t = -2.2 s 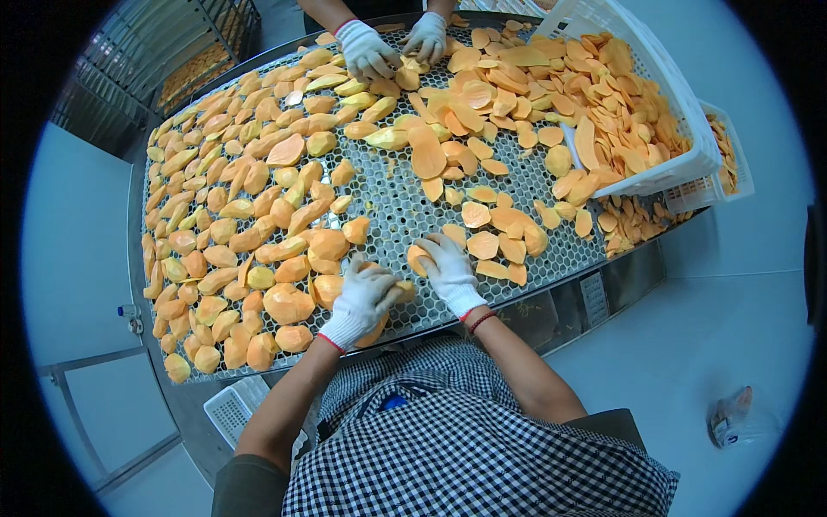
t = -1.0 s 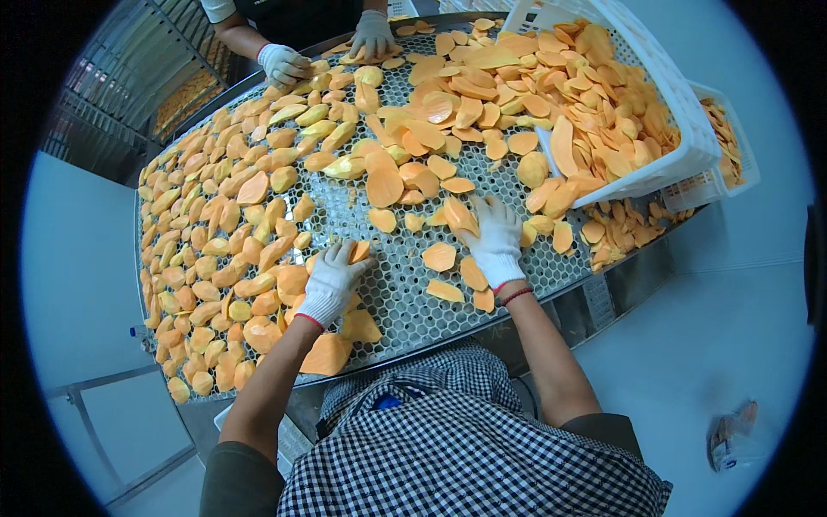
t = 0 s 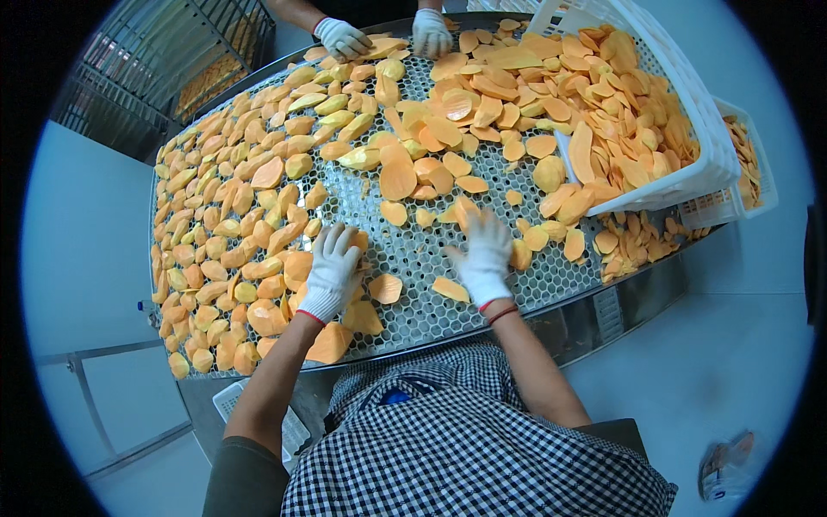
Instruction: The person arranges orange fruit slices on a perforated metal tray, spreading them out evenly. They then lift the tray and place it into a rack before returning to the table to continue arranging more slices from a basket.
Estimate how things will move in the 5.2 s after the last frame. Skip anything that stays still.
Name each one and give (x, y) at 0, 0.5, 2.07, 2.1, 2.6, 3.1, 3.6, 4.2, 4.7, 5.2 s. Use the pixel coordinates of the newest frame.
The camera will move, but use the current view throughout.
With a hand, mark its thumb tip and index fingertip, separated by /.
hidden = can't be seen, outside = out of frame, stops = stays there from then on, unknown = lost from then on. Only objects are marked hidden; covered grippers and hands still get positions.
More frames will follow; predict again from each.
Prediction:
long orange fruit slice: (468, 215) (459, 222) (432, 328) (432, 328) (422, 333) stops
pointed yellow fruit slice: (360, 158) (360, 158) (360, 158) (360, 158) (360, 158) (360, 158) (360, 158) (360, 158) (355, 165) (319, 181)
round yellow-orange fruit piece: (519, 255) hidden (503, 248) (500, 250) stops
small narrow yellow fruit slice: (450, 290) (450, 290) (414, 283) (414, 283) (410, 297) stops
left hand: (362, 270)/(356, 252) (419, 321)/(422, 280) (435, 324)/(431, 287) (433, 326)/(429, 289) (424, 335)/(407, 292) (411, 309)/(390, 273) (366, 239)/(341, 206) (358, 228)/(348, 201) (356, 219)/(345, 191) (343, 215)/(333, 195)
right hand: (446, 251)/(464, 215) (473, 242)/(470, 211) (484, 270)/(489, 242) (474, 270)/(478, 242) (411, 273)/(403, 252) (391, 207)/(395, 175) (373, 212)/(383, 196) (381, 197)/(379, 178) (367, 180)/(366, 160) (340, 183)/(338, 160)

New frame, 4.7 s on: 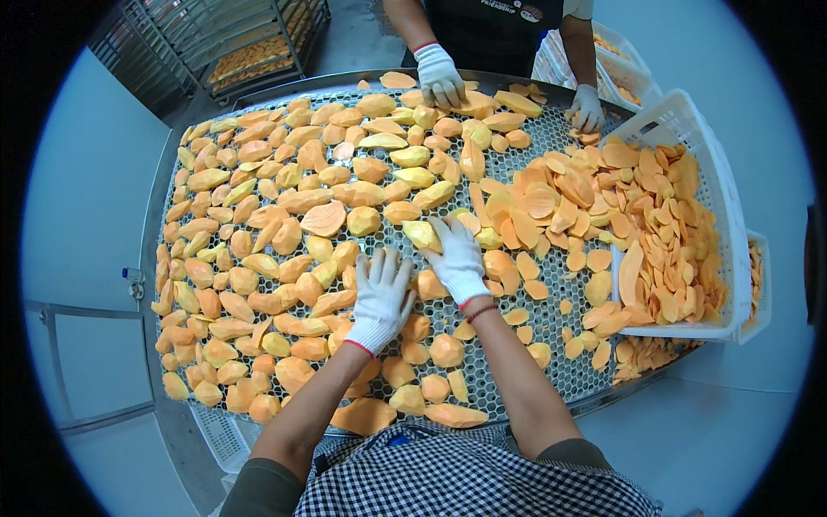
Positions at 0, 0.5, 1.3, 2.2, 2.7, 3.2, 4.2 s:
pointed yellow fruit slice: (423, 237) (378, 242) (377, 241) (372, 242) (355, 248) stops
round yellow fruit piece: hidden hidden (465, 227) (468, 243) (443, 276) (441, 270) (437, 258)
left hand: (411, 294)/(406, 262) (397, 285)/(390, 262) (436, 266)/(444, 234) (432, 262)/(426, 251) (418, 253)/(414, 241) (438, 259)/(432, 246) (415, 269)/(422, 239)
right hand: (426, 251)/(429, 229) (397, 247)/(400, 220) (473, 269)/(477, 247) (464, 259)/(469, 231) (449, 267)/(455, 248) (437, 283)/(445, 257) (475, 261)/(489, 236)

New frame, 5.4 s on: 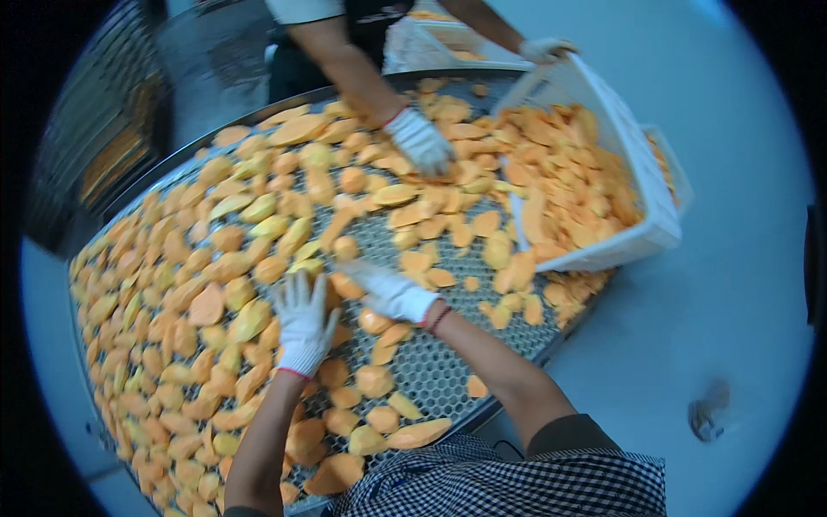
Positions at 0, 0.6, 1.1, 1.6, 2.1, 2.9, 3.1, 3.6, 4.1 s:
white plastic basket: (594, 174) (594, 174) (570, 159) (582, 157) (589, 165) stops
broad orange fruit slice: hidden hidden hidden hidden hidden (441, 352) (433, 367) stops
left hand: (333, 312)/(317, 277) (487, 274)/(473, 241) (529, 223)/(518, 210) (555, 238)/(542, 220) (468, 295)/(457, 263) (466, 398)/(448, 370) (449, 403)/(433, 381) (457, 399)/(437, 370) (462, 390)/(461, 372)
right hand: (360, 295)/(338, 268) (676, 244)/(686, 243) (666, 221)/(665, 206) (668, 216)/(659, 204) (561, 316)/(553, 283) (450, 345)/(440, 322) (436, 374)/(420, 357) (451, 351)/(439, 331) (491, 355)/(487, 335)

